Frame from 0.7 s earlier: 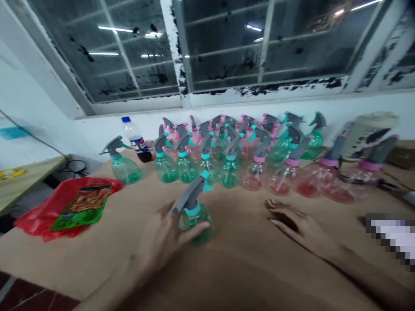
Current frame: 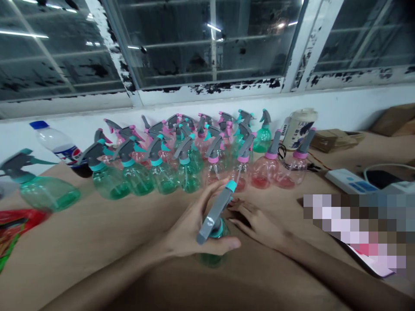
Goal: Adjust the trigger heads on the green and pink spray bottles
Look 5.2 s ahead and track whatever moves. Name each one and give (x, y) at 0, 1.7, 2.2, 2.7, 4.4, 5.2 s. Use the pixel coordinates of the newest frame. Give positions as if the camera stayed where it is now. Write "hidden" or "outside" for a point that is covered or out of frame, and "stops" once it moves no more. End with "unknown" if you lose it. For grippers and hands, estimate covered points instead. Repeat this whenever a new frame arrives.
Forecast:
green spray bottle with gray trigger: (213, 235) hidden (205, 230) (207, 221) (204, 218) (202, 218)

